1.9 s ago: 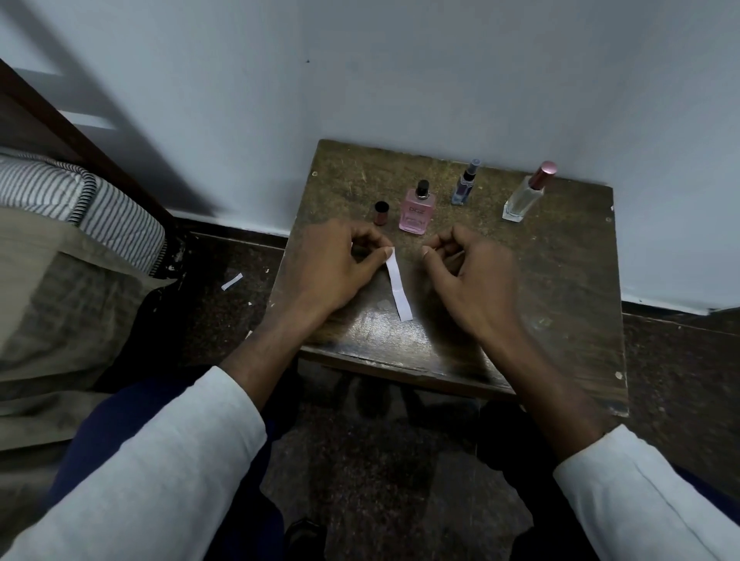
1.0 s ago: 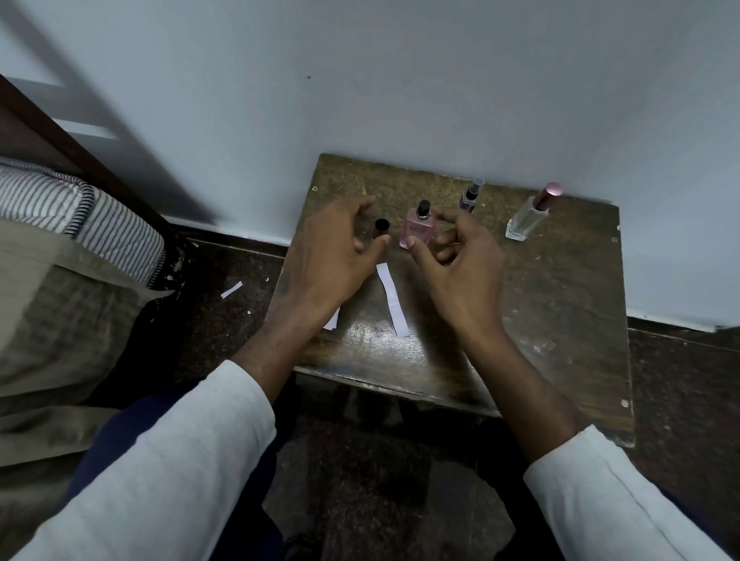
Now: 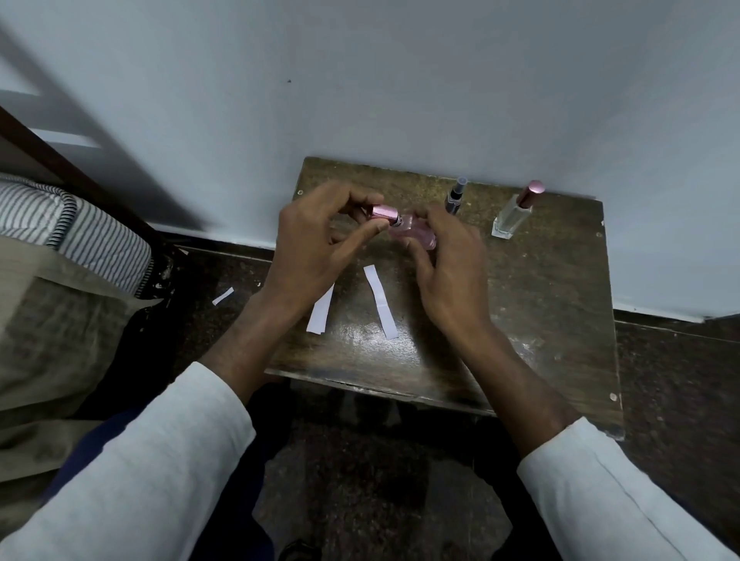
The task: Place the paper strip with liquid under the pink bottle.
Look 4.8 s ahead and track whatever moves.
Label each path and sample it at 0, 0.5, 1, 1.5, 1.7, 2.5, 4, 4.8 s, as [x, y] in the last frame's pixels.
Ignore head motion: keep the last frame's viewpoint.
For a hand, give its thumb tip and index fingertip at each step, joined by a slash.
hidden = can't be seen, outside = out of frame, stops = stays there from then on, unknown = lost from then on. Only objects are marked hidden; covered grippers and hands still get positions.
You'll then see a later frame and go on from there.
pink perfume bottle: [415, 230] [381, 228] [375, 203] [376, 198] [383, 192] [386, 191] [389, 191] [376, 202]
metallic pink cap: [385, 214] [369, 200] [377, 176] [380, 171] [392, 163] [398, 160] [401, 159] [384, 174]
narrow white paper strip: [382, 302] [382, 302] [381, 303] [381, 299] [375, 282] [374, 262] stops
left hand: [380, 218]/[372, 200] [372, 209]/[360, 155] [368, 261]/[355, 254] [375, 258]/[368, 254] [368, 241]/[365, 239] [371, 212]/[356, 214] [385, 231]/[383, 213] [372, 238]/[360, 222]
right hand: [407, 234]/[408, 217] [379, 226]/[386, 207] [379, 202]/[386, 189] [382, 197]/[389, 187] [390, 192]/[397, 180] [396, 190]/[403, 179] [400, 188]/[406, 176] [388, 202]/[391, 185]

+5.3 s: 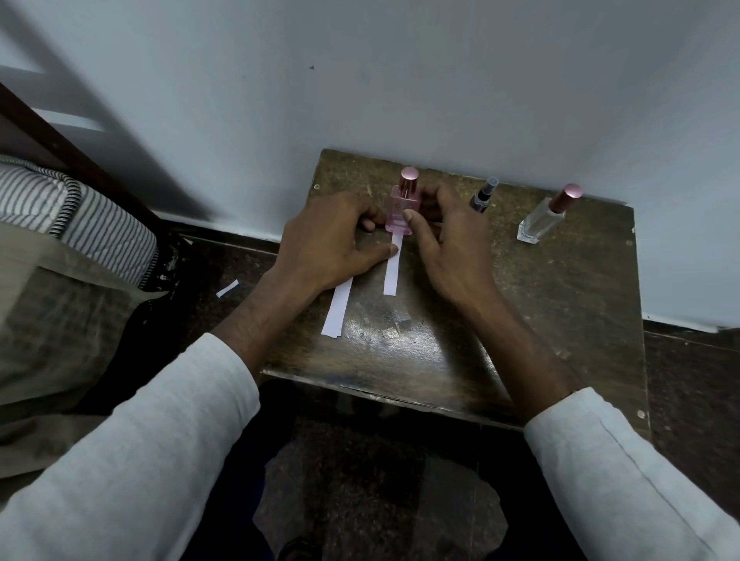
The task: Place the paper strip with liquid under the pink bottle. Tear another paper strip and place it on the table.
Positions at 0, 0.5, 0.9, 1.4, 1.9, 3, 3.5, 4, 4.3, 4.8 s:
narrow white paper strip: [393, 265] [394, 265] [392, 268] [392, 269] [398, 282] stops
folded white paper strips: [338, 308] [338, 308] [338, 308] [338, 308] [338, 308] [338, 308] [350, 305] [362, 292] [349, 309] [398, 274]
left hand: [397, 242]/[381, 218] [407, 286]/[383, 216] [401, 273]/[379, 214] [398, 271]/[378, 215] [384, 250]/[378, 214] [340, 286]/[343, 264] [362, 306]/[337, 289] [361, 287]/[351, 288] [361, 286]/[349, 282] [397, 248]/[397, 258]
right hand: [410, 209]/[414, 192] [410, 211]/[418, 196] [413, 211]/[419, 194] [414, 211]/[420, 195] [413, 213]/[423, 199] [438, 302]/[445, 279] [416, 328]/[417, 315] [412, 301]/[412, 293] [412, 296]/[411, 291] [393, 285]/[402, 283]

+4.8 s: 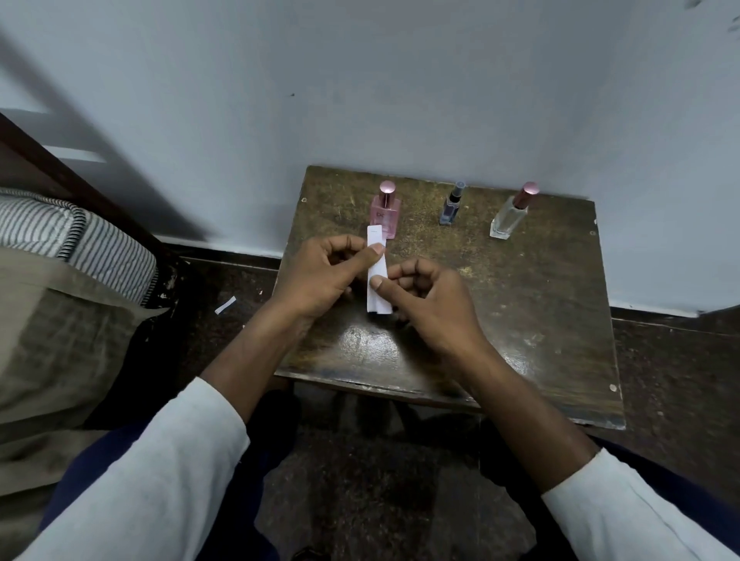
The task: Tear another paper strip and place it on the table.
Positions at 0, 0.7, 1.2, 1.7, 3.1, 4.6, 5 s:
folded white paper strips: [377, 268] [354, 268] [361, 277] hidden hidden hidden [343, 282]
white paper strip: hidden [386, 277] [413, 256] [432, 263] [442, 288] [436, 314] [424, 326]
left hand: [378, 248]/[379, 258] [367, 241]/[379, 242] [377, 252]/[382, 233] [396, 284]/[388, 241] [398, 298]/[393, 302] [385, 282]/[379, 275] [421, 317]/[419, 302]
right hand: [376, 281]/[385, 280] [393, 275]/[390, 260] [398, 266]/[398, 241] [403, 270]/[405, 264] [408, 285]/[403, 292] [438, 310]/[425, 293] [452, 297]/[434, 274]

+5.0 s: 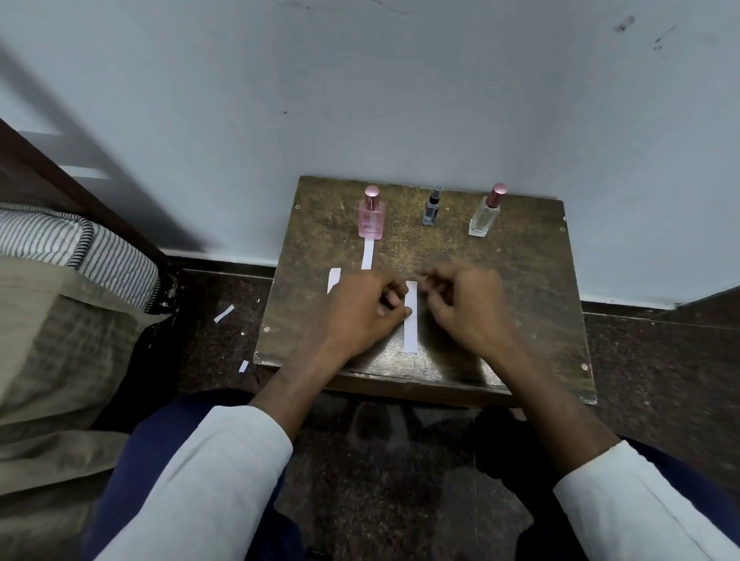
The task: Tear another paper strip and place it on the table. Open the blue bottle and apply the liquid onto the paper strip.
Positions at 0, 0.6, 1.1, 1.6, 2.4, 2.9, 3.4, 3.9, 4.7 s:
small blue spray bottle: [430, 212] [430, 212] [425, 216] [428, 292] [423, 262] [436, 264] [437, 268] [437, 269] [431, 269]
small clear plastic cap: [436, 193] [436, 193] [435, 190] [425, 263] [414, 242] [418, 243] [420, 244] [416, 248] hidden
left hand: [408, 309]/[405, 295] [419, 291]/[413, 286] [401, 265]/[400, 266] [412, 260]/[421, 252] [409, 246]/[411, 237] [416, 246]/[414, 236] [414, 242]/[412, 238] [413, 242]/[412, 242] [370, 216]/[368, 262]
right hand: [434, 289]/[417, 269] [425, 219]/[439, 205] [419, 213]/[423, 217] [422, 295]/[420, 301] [417, 271]/[423, 269] [420, 270]/[436, 269] [417, 272]/[449, 266] [413, 266]/[431, 264] [420, 265]/[419, 269]

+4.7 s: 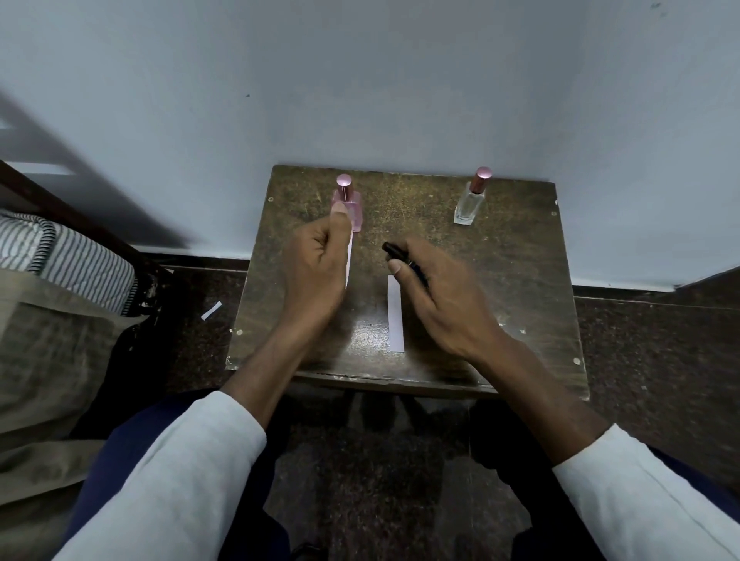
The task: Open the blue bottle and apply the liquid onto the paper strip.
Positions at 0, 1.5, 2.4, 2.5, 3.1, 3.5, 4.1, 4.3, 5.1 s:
white paper strip: [395, 313] [395, 313] [417, 325] [418, 323] [378, 279] [370, 261] [374, 266] stops
small blue spray bottle: [408, 264] [442, 255] [446, 264] [450, 265] [427, 311] [401, 286] [412, 285] stops
left hand: [340, 208]/[339, 259] [381, 268]/[369, 250] [396, 290]/[391, 292] [396, 289]/[391, 292] [345, 251]/[342, 250] [351, 243]/[347, 245] stops
right hand: [396, 260]/[395, 264] [439, 233]/[419, 223] [441, 236]/[418, 228] [445, 238]/[425, 227] [410, 293]/[404, 269] [386, 268]/[378, 248] [398, 264]/[394, 253] [399, 263]/[395, 247] [402, 266]/[398, 245]

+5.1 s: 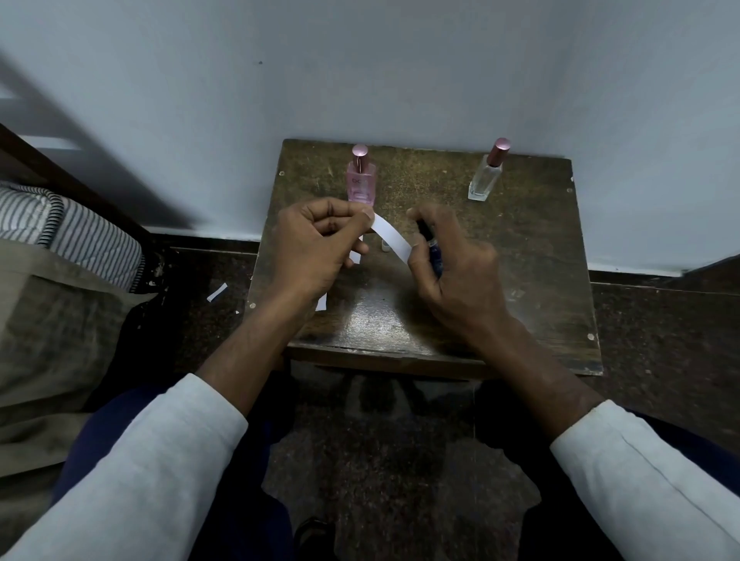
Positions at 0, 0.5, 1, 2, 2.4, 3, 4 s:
small blue spray bottle: [435, 254] [443, 256] [448, 266] [461, 261] [455, 251] [449, 228] [415, 207]
left hand: [368, 215]/[364, 217] [365, 215]/[363, 216] [359, 210]/[358, 211] [359, 210]/[360, 209] [366, 215]/[364, 214] [371, 215]/[372, 214] [381, 226]/[382, 227]
right hand: [420, 236]/[417, 213] [427, 237]/[428, 214] [432, 247]/[431, 223] [443, 246]/[451, 216] [436, 243]/[454, 224] [434, 225]/[437, 216] [413, 204]/[418, 189]

